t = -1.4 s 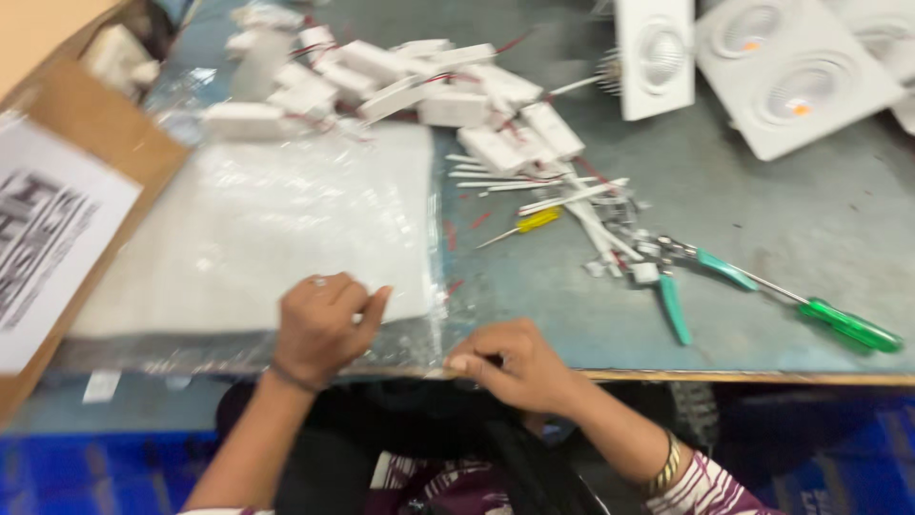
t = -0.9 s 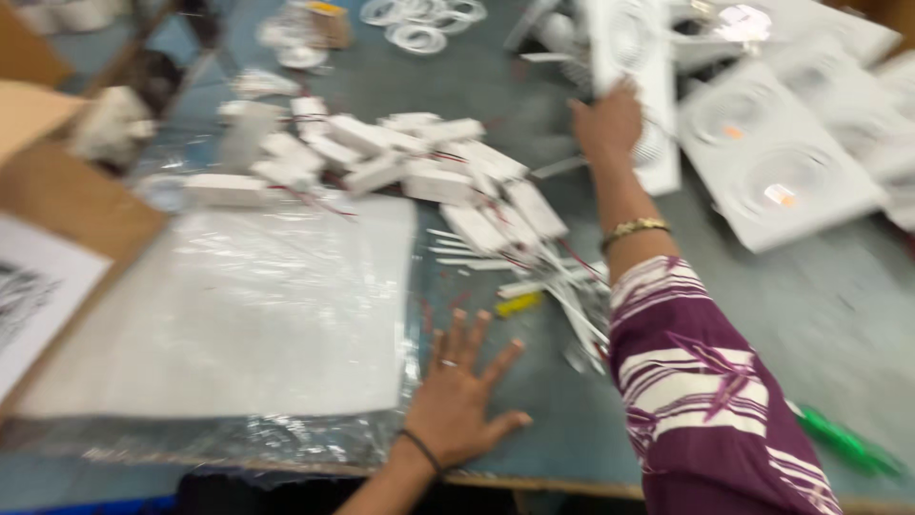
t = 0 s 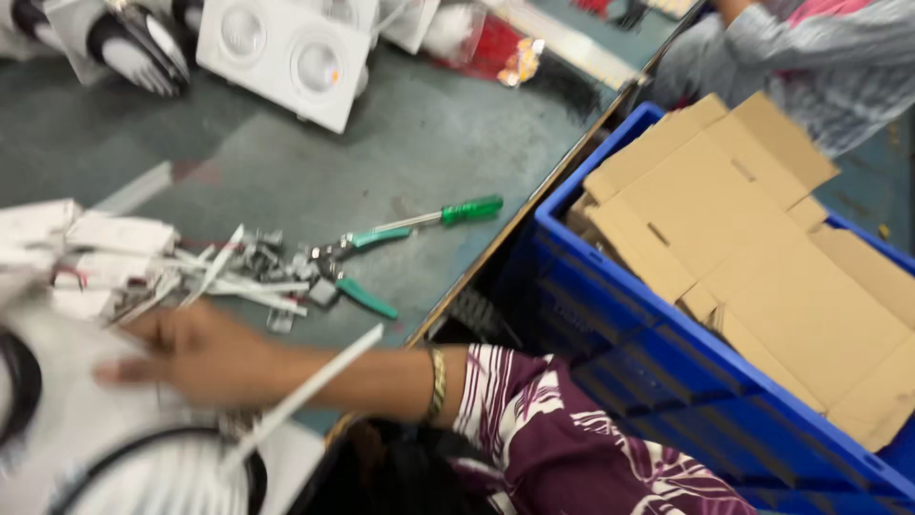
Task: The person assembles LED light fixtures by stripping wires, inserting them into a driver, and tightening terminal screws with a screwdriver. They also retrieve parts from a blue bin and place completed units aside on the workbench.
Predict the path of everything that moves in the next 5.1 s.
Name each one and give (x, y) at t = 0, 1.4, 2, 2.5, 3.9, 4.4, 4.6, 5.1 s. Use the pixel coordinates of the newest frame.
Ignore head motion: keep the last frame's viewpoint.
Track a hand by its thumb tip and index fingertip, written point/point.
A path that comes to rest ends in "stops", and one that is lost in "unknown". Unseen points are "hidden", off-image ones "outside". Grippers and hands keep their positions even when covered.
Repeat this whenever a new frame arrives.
white twin-spot LED fixture: (107, 422) outside stops
right hand: (103, 371)/(112, 338) (140, 344)/(155, 335) (273, 363)/(271, 368) (293, 326)/(280, 327) (265, 383)/(260, 381) (263, 375)/(256, 375) (253, 383)/(226, 370) (252, 387)/(236, 379)

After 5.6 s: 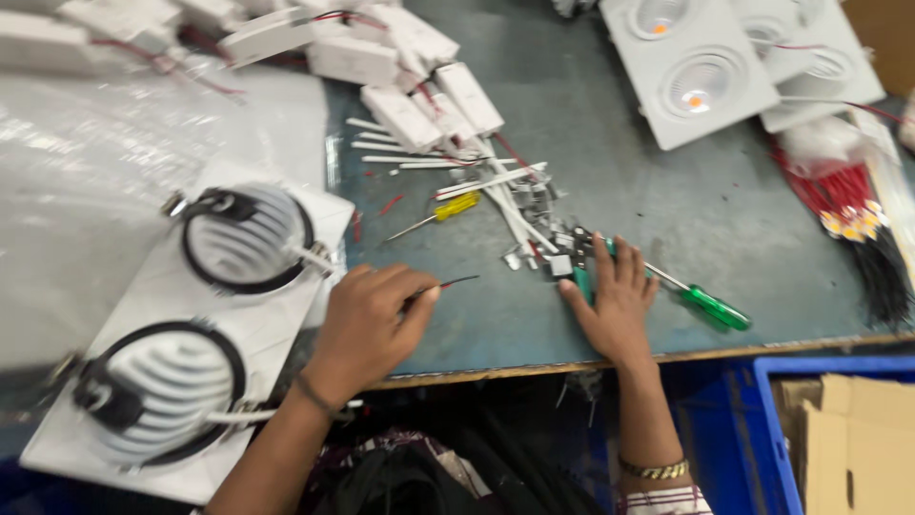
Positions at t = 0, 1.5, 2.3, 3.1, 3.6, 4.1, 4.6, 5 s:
teal-handled wire stripper: (589, 260) (489, 299) (488, 297) (557, 307) (515, 326) (483, 251) stops
left hand: (434, 294)/(430, 296) (453, 266)/(453, 264) (451, 266)/(452, 267) (351, 430)/(351, 426) (354, 334)/(356, 313) (361, 331)/(354, 307) (377, 349)/(378, 341) (378, 359)/(384, 350)
right hand: (560, 288)/(598, 238) (499, 350)/(461, 274) (497, 341)/(459, 277) (553, 354)/(538, 272) (495, 349)/(494, 279) (396, 353)/(395, 311) (395, 343)/(392, 329) (410, 343)/(397, 336)

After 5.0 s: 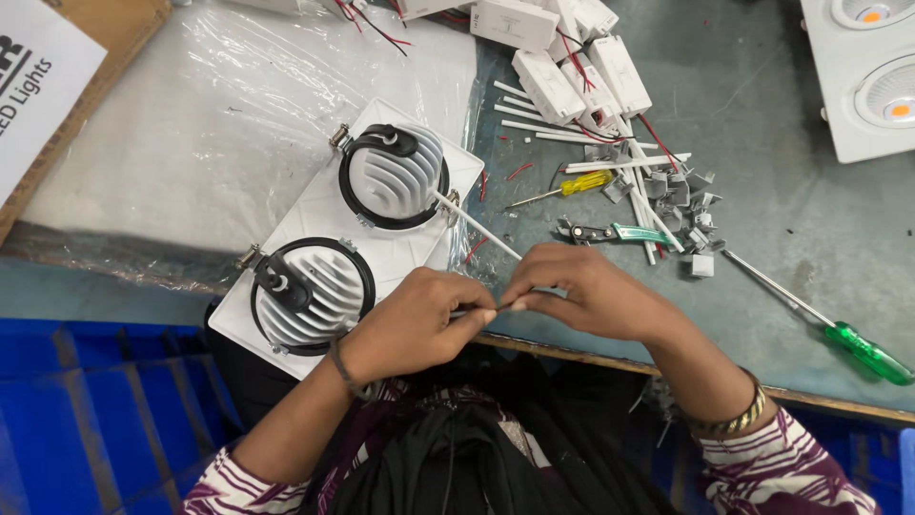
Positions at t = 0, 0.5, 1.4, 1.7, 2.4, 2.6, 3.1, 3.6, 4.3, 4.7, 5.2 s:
teal-handled wire stripper: (605, 235) (605, 235) (598, 246) (643, 239) (549, 320) (601, 315) (547, 315) (568, 307) stops
left hand: (486, 318)/(490, 311) (493, 304)/(495, 295) (492, 289)/(491, 283) (495, 290)/(494, 281) (500, 284)/(498, 279) (498, 283)/(497, 280) (503, 280)/(501, 277) (531, 270)/(530, 268) (537, 282)/(533, 280) stops
right hand: (516, 310)/(506, 301) (541, 292)/(536, 268) (590, 289)/(598, 246) (626, 263)/(662, 214) (557, 339)/(539, 277) (582, 350)/(563, 284) (548, 353)/(523, 293) (568, 352)/(541, 288) (577, 359)/(542, 296) (579, 354)/(542, 301) (582, 352)/(548, 308)

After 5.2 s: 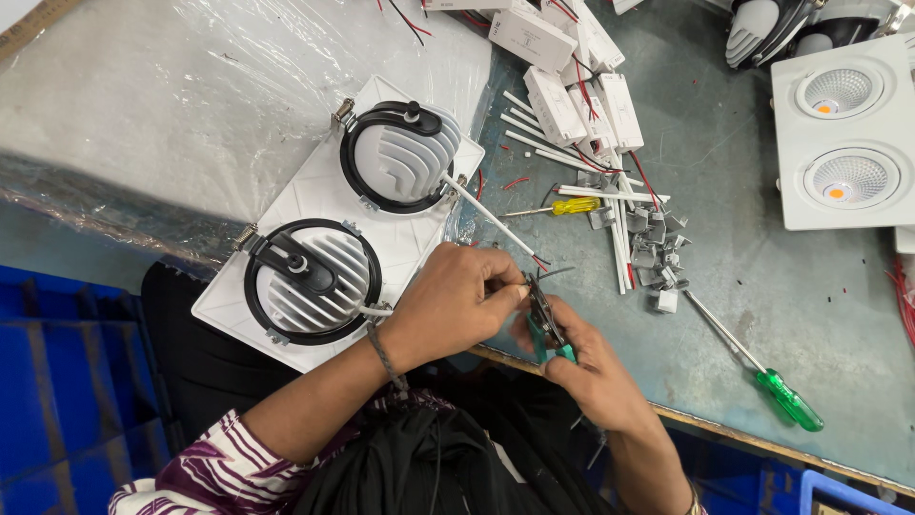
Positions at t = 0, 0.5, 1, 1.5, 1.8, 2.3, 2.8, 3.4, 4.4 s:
teal-handled wire stripper: (546, 323) (595, 327) (531, 336) (505, 335) (509, 338) (509, 340) (500, 338) (744, 325) (537, 333)
left hand: (520, 295)/(517, 290) (500, 303)/(515, 274) (489, 297)/(519, 272) (473, 290)/(469, 256) (479, 295)/(483, 284) (479, 295)/(486, 285) (483, 297)/(487, 286) (458, 270)/(459, 269) (493, 303)/(497, 296)
right hand: (549, 370)/(521, 322) (590, 360)/(570, 294) (538, 385)/(501, 314) (517, 383)/(480, 311) (507, 382)/(489, 301) (506, 380)/(487, 317) (499, 376)/(484, 336) (698, 319)/(720, 276) (550, 373)/(524, 326)

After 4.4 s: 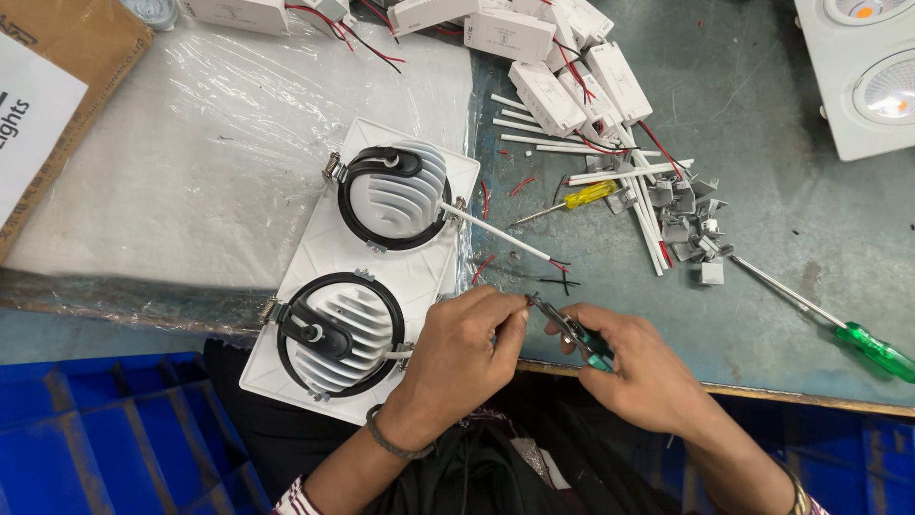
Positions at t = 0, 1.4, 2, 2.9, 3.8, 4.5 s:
teal-handled wire stripper: (575, 332) (731, 295) (598, 292) (587, 304) (829, 304) (657, 287)
left hand: (520, 315)/(523, 307) (549, 273)/(555, 263) (538, 243)/(537, 233) (548, 268)/(549, 263) (529, 197)/(529, 199) (547, 194)/(541, 198)
right hand: (596, 371)/(560, 326) (700, 338)/(679, 251) (579, 332)/(550, 269) (577, 338)/(554, 291) (822, 250)/(850, 210) (659, 273)/(659, 228)

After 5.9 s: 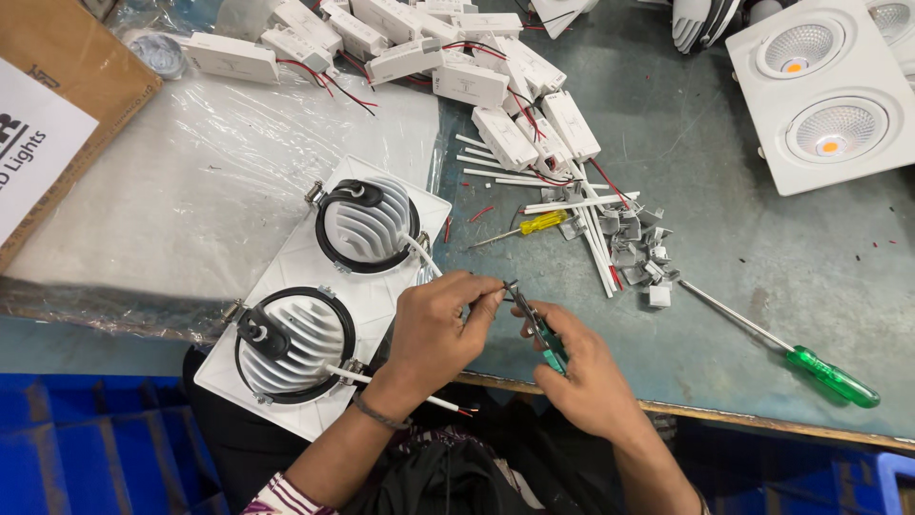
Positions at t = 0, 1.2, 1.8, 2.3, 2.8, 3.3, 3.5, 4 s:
teal-handled wire stripper: (539, 329) (820, 294) (653, 338) (662, 320) stops
white LED driver box: (570, 126) (570, 126) (570, 126) (570, 126) (555, 245) (539, 369) (538, 353) (521, 339)
left hand: (498, 295)/(498, 288) (464, 290)/(464, 284) (494, 308)/(489, 304) (490, 320)/(485, 315) (485, 318)/(480, 313) (475, 324)/(473, 321) (481, 332)/(478, 326) (479, 337)/(475, 331)
right hand: (545, 370)/(523, 308) (736, 280)/(765, 250) (620, 360)/(641, 301) (606, 157)/(604, 138) unknown

